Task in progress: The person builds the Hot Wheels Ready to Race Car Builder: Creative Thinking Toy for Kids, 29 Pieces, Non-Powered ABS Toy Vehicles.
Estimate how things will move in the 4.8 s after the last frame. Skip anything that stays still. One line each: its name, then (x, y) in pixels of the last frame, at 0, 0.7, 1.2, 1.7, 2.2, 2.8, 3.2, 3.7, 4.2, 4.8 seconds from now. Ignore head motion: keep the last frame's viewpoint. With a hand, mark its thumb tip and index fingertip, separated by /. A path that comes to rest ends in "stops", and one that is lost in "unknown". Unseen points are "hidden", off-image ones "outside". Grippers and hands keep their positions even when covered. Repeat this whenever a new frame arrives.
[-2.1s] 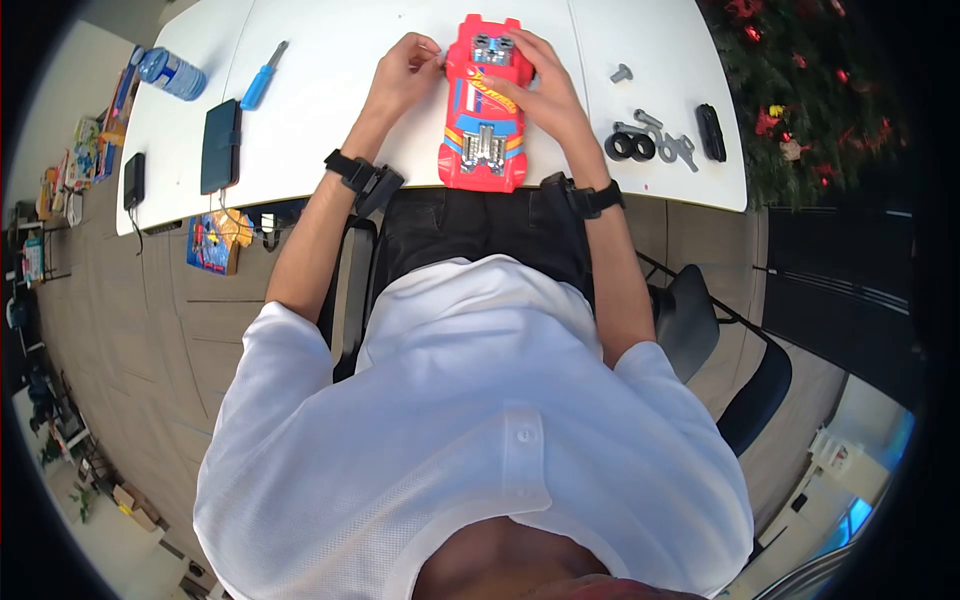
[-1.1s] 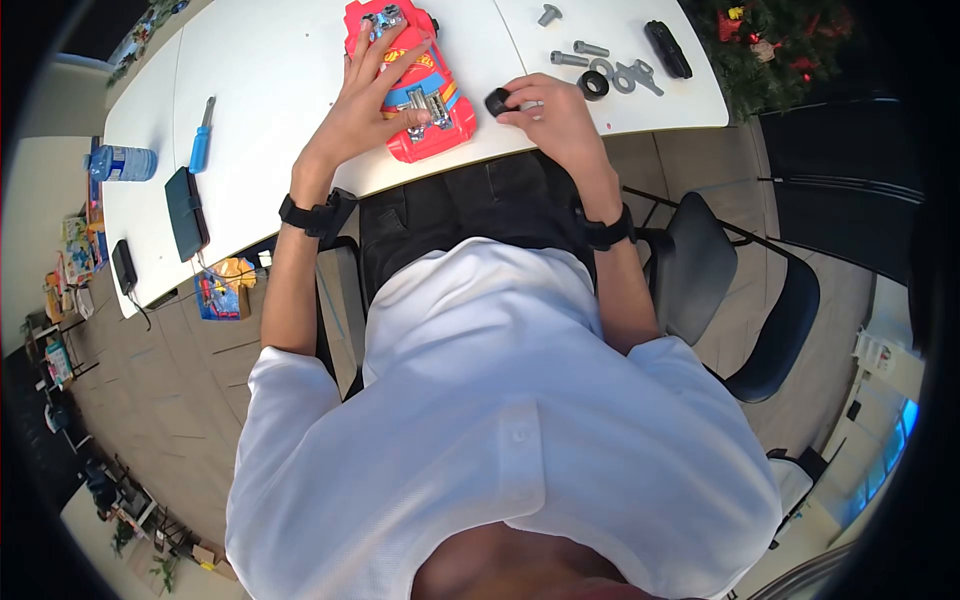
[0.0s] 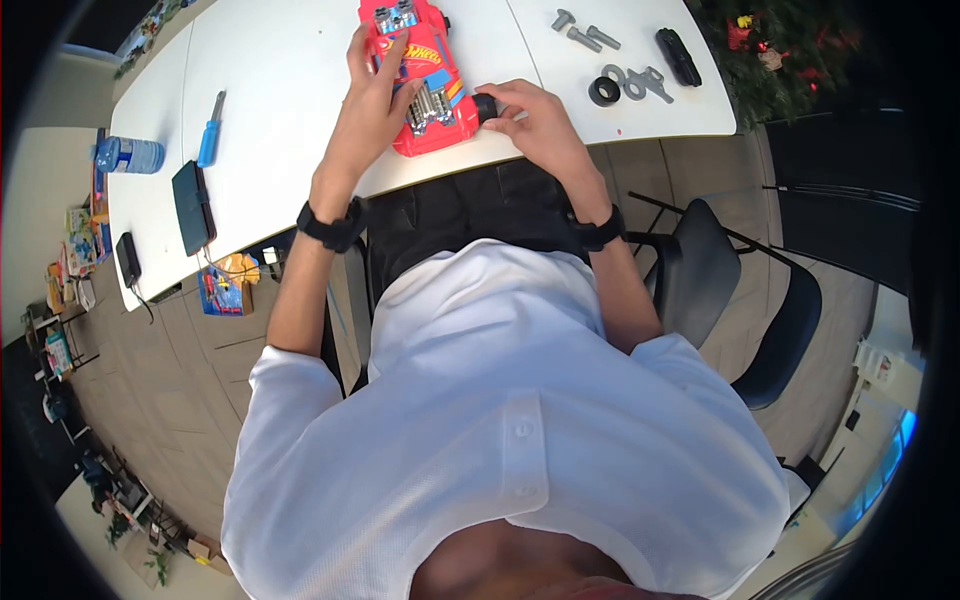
red toy car body: (418, 72) (422, 62) (425, 58) stops
long gray toy bolt: (603, 37) (603, 37) (603, 37) (619, 6) (571, 21) (553, 18) stops
short gray toy bolt: (562, 19) (562, 19) (562, 19) (562, 19) (562, 19) (562, 19) (546, 52) (576, 50) stops
left hand: (423, 77)/(413, 28) (440, 131)/(457, 69) (446, 131)/(457, 69) (449, 127)/(459, 68) (452, 130)/(460, 68) (453, 126)/(459, 67) stops
right hand: (486, 123)/(480, 88) (488, 118)/(486, 84) (506, 121)/(481, 94) (611, 24)/(615, 8) (600, 35)/(592, 18) (571, 40)/(566, 5) (555, 58)/(546, 43) (617, 47)/(609, 27) (637, 63)/(622, 44) (598, 101)/(596, 69)

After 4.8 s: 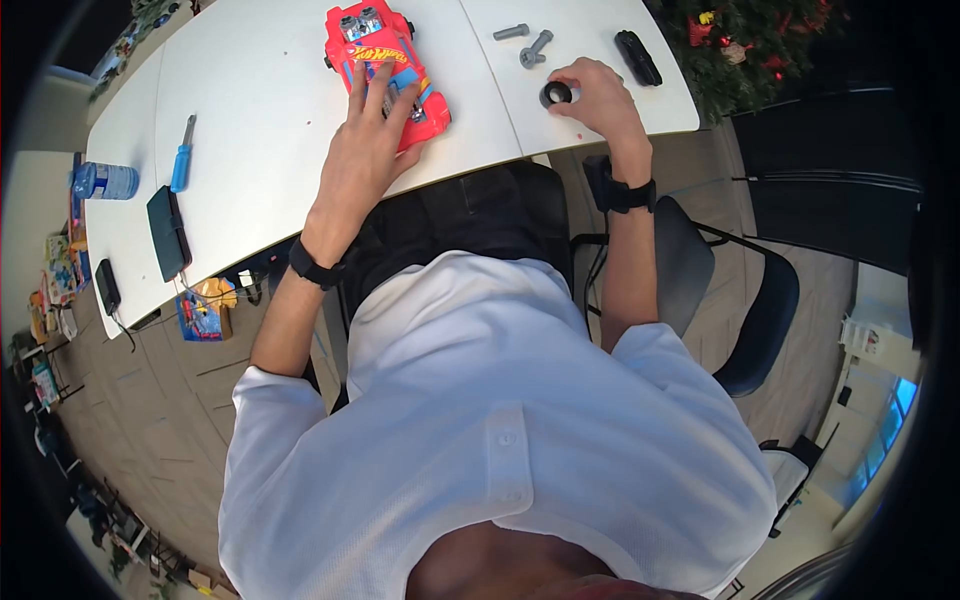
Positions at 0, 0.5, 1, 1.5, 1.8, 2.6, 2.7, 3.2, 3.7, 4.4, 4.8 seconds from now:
black toy wheel: (555, 94) (400, 113) (352, 142) (358, 142) hidden hidden hidden hidden hidden hidden hidden
gray plastic ring: (571, 80) (571, 80) (571, 80) (571, 80) (567, 78) (449, 112) (449, 112) (447, 109) (447, 116) (488, 113) (481, 111)
gray plastic ring: (595, 92) (595, 92) (595, 92) (595, 92) (595, 92) (595, 92) (595, 92) (595, 92) (595, 92) (589, 86) (471, 104)
left hand: (417, 137)/(417, 84) (406, 134)/(399, 116) (356, 156)/(354, 144) (362, 149)/(363, 137) (358, 143)/(357, 137) (390, 156)/(380, 104) (390, 156)/(378, 103) (389, 155)/(374, 105) (388, 156)/(379, 103) (382, 146)/(366, 100) (394, 159)/(392, 120)
right hand: (558, 108)/(555, 76) (411, 122)/(407, 80) (421, 123)/(407, 84) (430, 120)/(417, 86) (549, 78)/(551, 62) (453, 120)/(446, 97) (452, 120)/(445, 96) (449, 121)/(442, 94) (454, 125)/(448, 98) (582, 98)/(589, 90) (485, 116)/(483, 104)

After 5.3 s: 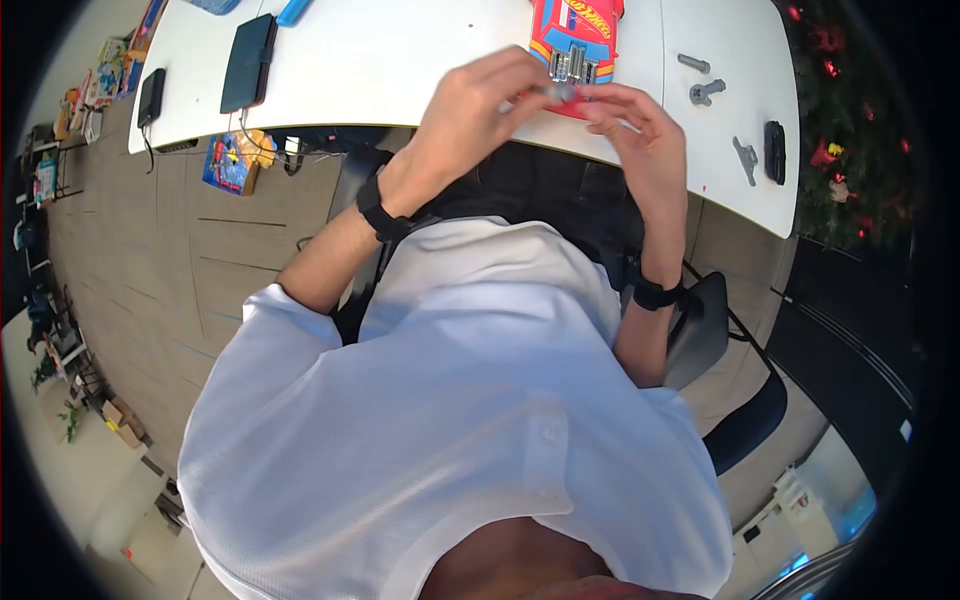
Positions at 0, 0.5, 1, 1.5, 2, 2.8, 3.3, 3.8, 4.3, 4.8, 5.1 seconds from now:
gray plastic ring: (647, 112) (637, 104) (623, 111) (626, 101) (622, 106) (622, 110) hidden hidden hidden hidden hidden
gray plastic ring: (561, 93) (504, 74) (515, 77) (522, 78) stops
left hand: (548, 97)/(555, 83) (497, 74)/(488, 63) (516, 87)/(512, 68) (511, 90)/(522, 61) (512, 86)/(524, 57) (507, 87)/(520, 50) (515, 87)/(525, 59) (521, 95)/(526, 53) (504, 60)/(508, 56) (511, 61)/(510, 52) (513, 62)/(512, 53)
right hand: (586, 111)/(591, 91) (626, 107)/(634, 86) (621, 114)/(623, 98) (620, 108)/(629, 74) (614, 117)/(618, 85) (618, 115)/(622, 90) (615, 112)/(619, 85) (614, 120)/(619, 93) (667, 125)/(673, 103) (714, 105)/(713, 83) (731, 92)/(726, 69)

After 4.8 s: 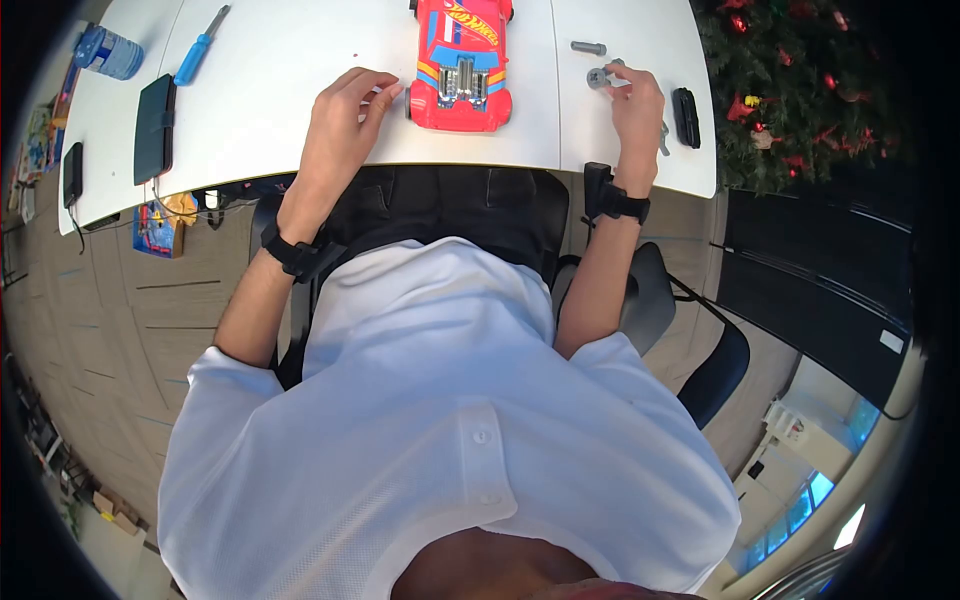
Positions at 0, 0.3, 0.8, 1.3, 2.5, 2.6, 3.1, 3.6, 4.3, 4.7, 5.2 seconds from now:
gray plastic ring: (408, 102) (405, 103) (404, 100) (411, 106) (398, 111) (399, 108) (396, 104) (394, 100) (399, 103) (364, 120) (313, 148)
long gray toy bolt: (612, 67) (612, 68) (622, 70) (526, 108) (521, 108) (518, 110) (519, 103) hidden hidden hidden hidden
long gray toy bolt: (588, 48) (588, 48) (588, 48) (588, 48) (588, 48) (588, 48) (588, 48) (588, 48) (588, 48) (586, 45) (511, 32)
left hand: (394, 86)/(393, 77) (396, 86)/(395, 77) (395, 87)/(392, 76) (401, 89)/(402, 73) (402, 103)/(407, 85) (401, 101)/(406, 83) (398, 96)/(402, 79) (397, 99)/(403, 76) (398, 112)/(403, 78) (401, 98)/(380, 52) (397, 86)/(388, 56)
right hand: (614, 86)/(610, 64) (630, 68)/(623, 47) (630, 72)/(632, 59) (522, 115)/(522, 94) (522, 104)/(515, 86) (511, 113)/(509, 89) (514, 116)/(513, 117) (511, 115)/(510, 93) (527, 106)/(521, 91) (594, 46)/(583, 27) (519, 35)/(517, 11)

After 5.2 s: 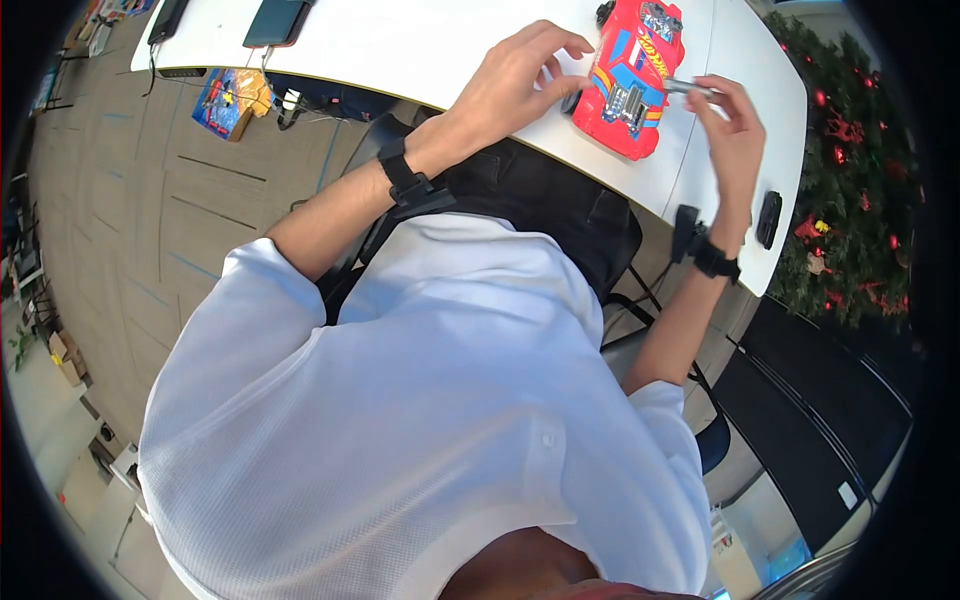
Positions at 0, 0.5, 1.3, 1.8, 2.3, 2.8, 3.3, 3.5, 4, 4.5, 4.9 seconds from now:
long gray toy bolt: (687, 87) (581, 63) hidden hidden hidden hidden hidden (549, 77) (539, 77) (545, 85) (551, 91)
left hand: (580, 80)/(586, 50) (570, 70)/(581, 42) (547, 136)/(561, 90) (542, 78)/(556, 62) (557, 105)/(563, 71) (569, 105)/(578, 72) (576, 120)/(581, 82) (577, 115)/(579, 68) (555, 82)/(565, 69) (550, 112)/(558, 81) (571, 114)/(579, 87)
right hand: (691, 92)/(698, 71) (638, 97)/(650, 83) (676, 128)/(672, 112) (682, 128)/(668, 113) (666, 131)/(663, 113) (650, 137)/(661, 113) (644, 140)/(661, 113) stops

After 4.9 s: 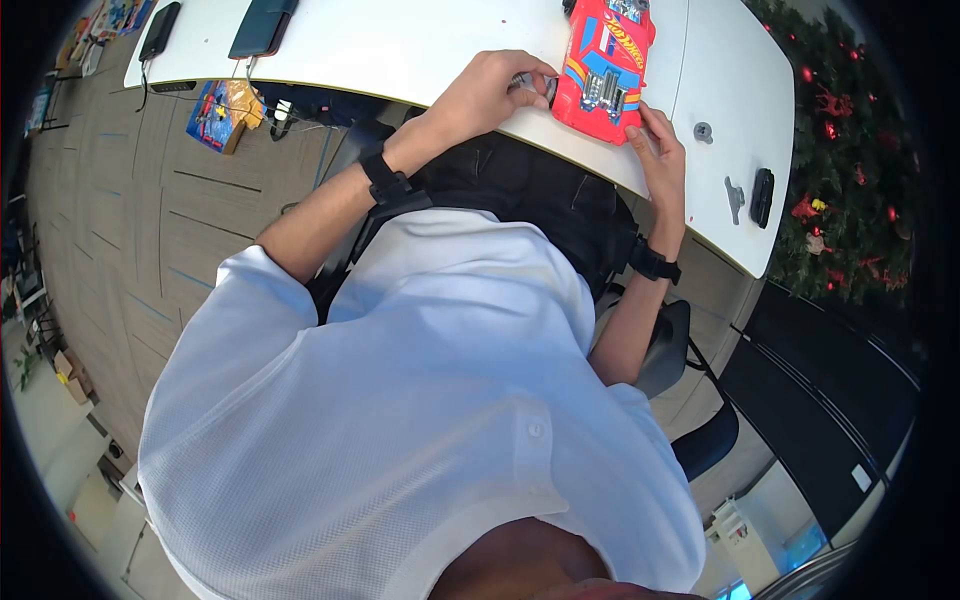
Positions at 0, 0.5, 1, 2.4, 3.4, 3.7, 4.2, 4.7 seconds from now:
long gray toy bolt: (522, 79) (520, 80) hidden (535, 88) (539, 97) stops
left hand: (544, 100)/(551, 73) (540, 89)/(541, 71) (537, 65)/(548, 74) (539, 71)/(535, 63) (533, 86)/(553, 56) (533, 87)/(546, 65) (535, 78)/(552, 63) (539, 92)/(554, 61)

